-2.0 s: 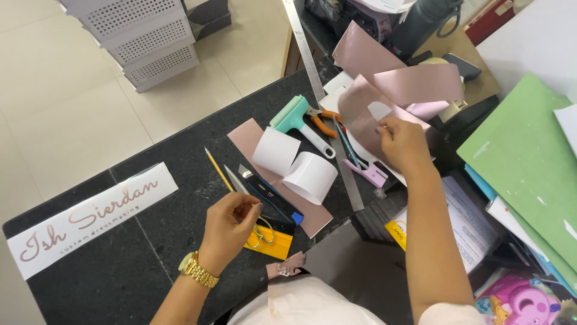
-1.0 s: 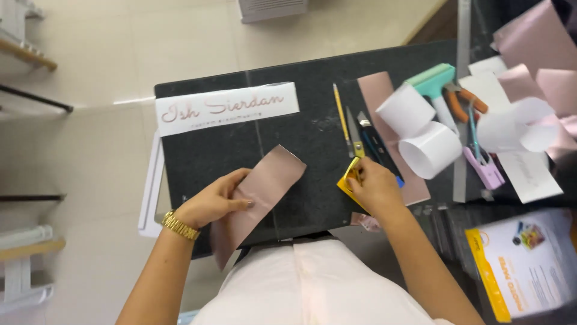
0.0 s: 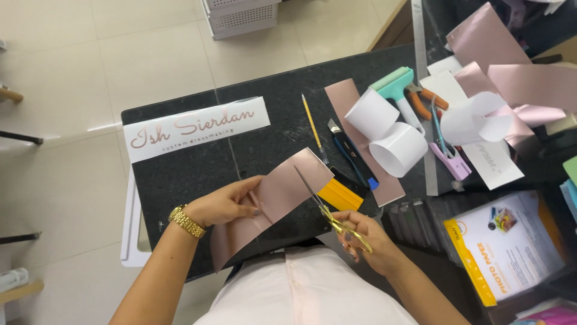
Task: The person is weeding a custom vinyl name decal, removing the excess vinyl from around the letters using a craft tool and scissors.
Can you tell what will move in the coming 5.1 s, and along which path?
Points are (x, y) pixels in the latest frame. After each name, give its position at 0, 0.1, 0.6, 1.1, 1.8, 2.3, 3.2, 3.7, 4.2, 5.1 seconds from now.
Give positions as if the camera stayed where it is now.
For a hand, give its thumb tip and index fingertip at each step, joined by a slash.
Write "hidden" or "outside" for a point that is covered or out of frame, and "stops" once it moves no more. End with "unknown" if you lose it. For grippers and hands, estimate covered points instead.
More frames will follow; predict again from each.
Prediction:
rose gold vinyl strip: (269, 199) (275, 197) (296, 192) (284, 179) (241, 190) (233, 192) (229, 199) (228, 197) (227, 184) (219, 185)
gold-handled scissors: (329, 215) (334, 216) (349, 217) (335, 191) (309, 163) (309, 158) stops
blue and black utility knife: (352, 155) (352, 155) (352, 155) (352, 155) (352, 155) (352, 155) (349, 148) (349, 147) (242, 233) (230, 225)
left hand: (262, 211)/(278, 183) (267, 209)/(285, 183) (292, 199)/(314, 177) (272, 184)/(285, 159) (230, 197)/(225, 178) (251, 211)/(255, 195) (180, 212)/(197, 208) (201, 218)/(215, 203) (205, 210)/(216, 191) (204, 209)/(213, 191)
right hand: (340, 232)/(330, 222) (345, 242)/(335, 219) (357, 236)/(350, 214) (339, 211)/(339, 191) (311, 188)/(311, 174) (256, 217)/(255, 189) (344, 178)/(344, 170) (348, 167)/(353, 146) (260, 258)/(240, 230) (255, 256)/(231, 222)

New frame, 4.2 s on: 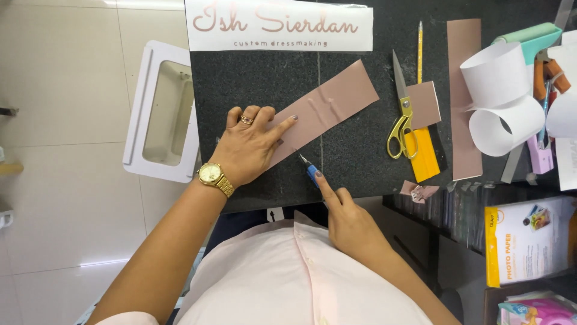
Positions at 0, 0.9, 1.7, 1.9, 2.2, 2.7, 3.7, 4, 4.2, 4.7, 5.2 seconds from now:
rose gold vinyl strip: (311, 116) (306, 115) (307, 115) (305, 116) (302, 124) (303, 129) (304, 130) (304, 131) (304, 131) (295, 136) (282, 138)
blue and black utility knife: (316, 177) (309, 166) (316, 175) (325, 176) (372, 157) (368, 137) (367, 136) (370, 140) (372, 144) (392, 163) (335, 145)
left hand: (278, 140)/(293, 120) (281, 139)/(293, 120) (277, 139)/(293, 118) (274, 141)/(288, 123) (290, 113)/(292, 117) (333, 99)/(339, 103) (334, 101)/(339, 104) (333, 100)/(338, 104) (333, 100)/(339, 104) (304, 126)/(318, 104) (281, 145)/(249, 113)
right hand: (334, 209)/(317, 173) (341, 207)/(315, 162) (350, 217)/(319, 172) (349, 210)/(331, 170) (382, 188)/(378, 152) (387, 167)/(373, 132) (393, 167)/(372, 131) (395, 170)/(375, 135) (399, 174)/(377, 139) (401, 193)/(398, 153) (355, 178)/(341, 143)

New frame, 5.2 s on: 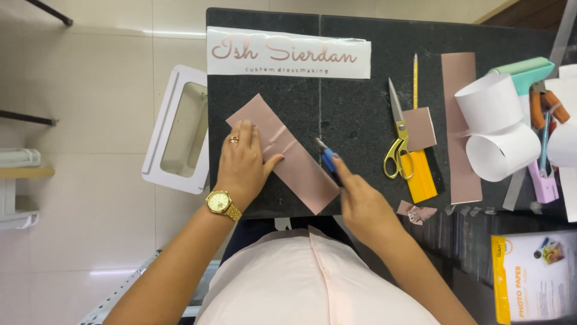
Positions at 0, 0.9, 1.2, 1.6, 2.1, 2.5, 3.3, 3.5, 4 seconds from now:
blue and black utility knife: (331, 162) (283, 142) (282, 143) (285, 146) (285, 149) (284, 156) (297, 169) (305, 174) (315, 182)
right hand: (347, 193)/(336, 160) (310, 172)/(288, 139) (312, 172)/(288, 141) (315, 175)/(292, 145) (307, 171)/(289, 143) (306, 177)/(289, 147) (323, 193)/(300, 161) (336, 198)/(309, 166) (349, 213)/(320, 176)

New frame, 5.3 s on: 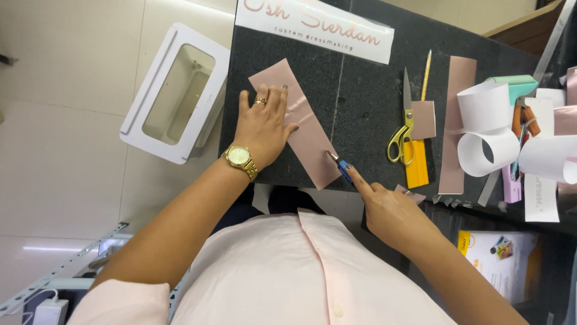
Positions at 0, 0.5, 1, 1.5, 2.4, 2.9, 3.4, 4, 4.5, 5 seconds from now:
rose gold vinyl strip: (298, 125) (297, 121) (303, 117) (303, 117) (305, 121) (303, 118) (303, 118) (303, 120) (309, 121) (288, 129)
blue and black utility knife: (346, 171) (355, 178) (332, 171) (333, 170) (353, 168) (362, 125) (356, 125) (362, 132) (379, 104) (390, 121)
left hand: (295, 126)/(284, 91) (292, 110)/(302, 95) (297, 166)/(293, 123) (295, 166)/(294, 122) (285, 169)/(294, 126) (325, 122)/(329, 101) (325, 124)/(331, 102) (325, 124)/(331, 102) (285, 162)/(257, 131) (259, 168)/(225, 135)
right hand: (372, 204)/(351, 167) (372, 199)/(362, 166) (367, 186)/(336, 166) (369, 184)/(335, 165) (387, 187)/(359, 159) (388, 146)/(371, 118) (386, 148)/(364, 117) (396, 159)/(370, 121) (388, 133)/(393, 101) (313, 148)/(307, 124)

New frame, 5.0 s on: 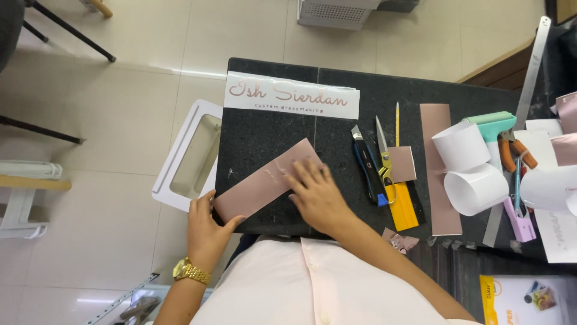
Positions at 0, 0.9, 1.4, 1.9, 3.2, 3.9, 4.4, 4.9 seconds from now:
rose gold vinyl strip: (267, 182) (313, 159) stops
yellow squeegee with black felt edge: (405, 206) (405, 206) (405, 206) (405, 206) (405, 206) (399, 201) (323, 191) (292, 201)
left hand: (243, 218)/(214, 192) (263, 191)/(270, 189) (263, 196)/(270, 189) (269, 194)/(270, 191) (273, 195)/(275, 193) stops
right hand: (291, 197)/(284, 177) (269, 196)/(271, 191) (272, 195)/(270, 188) (282, 191)/(277, 189) (283, 197)/(280, 185) (400, 209)/(423, 191) (331, 199)/(333, 170) (291, 204)/(307, 183)

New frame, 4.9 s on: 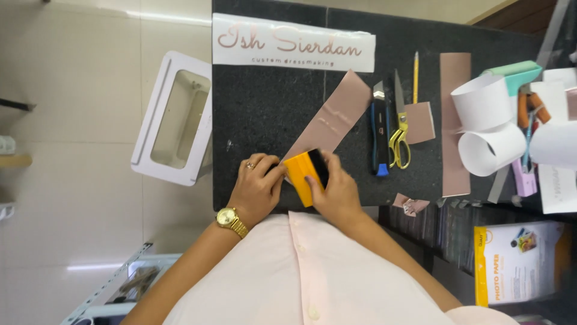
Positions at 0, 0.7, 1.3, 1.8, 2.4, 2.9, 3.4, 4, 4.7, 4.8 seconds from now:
rose gold vinyl strip: (329, 125) (320, 131) (323, 127) (328, 124) (323, 128) (316, 134) (311, 147) (305, 125) (304, 122) (305, 120)
yellow squeegee with black felt edge: (307, 176) (353, 120) (322, 144) (308, 171) (320, 141) (338, 97) (331, 106) (383, 100) stops
left hand: (281, 174)/(286, 171) (280, 176)/(286, 174) (280, 177)/(284, 175) (280, 176)/(285, 175) (279, 178)/(285, 176) (278, 188)/(283, 187) (260, 183)/(265, 188) (274, 182)/(275, 175) stops
right hand: (305, 178)/(321, 154) (355, 120)/(373, 99) (327, 142)/(330, 118) (310, 171)/(315, 140) (310, 151)/(323, 116) (329, 104)/(350, 74) (326, 115)/(330, 81) (325, 139)/(322, 134) (289, 174)/(291, 166) (290, 171)/(290, 162)

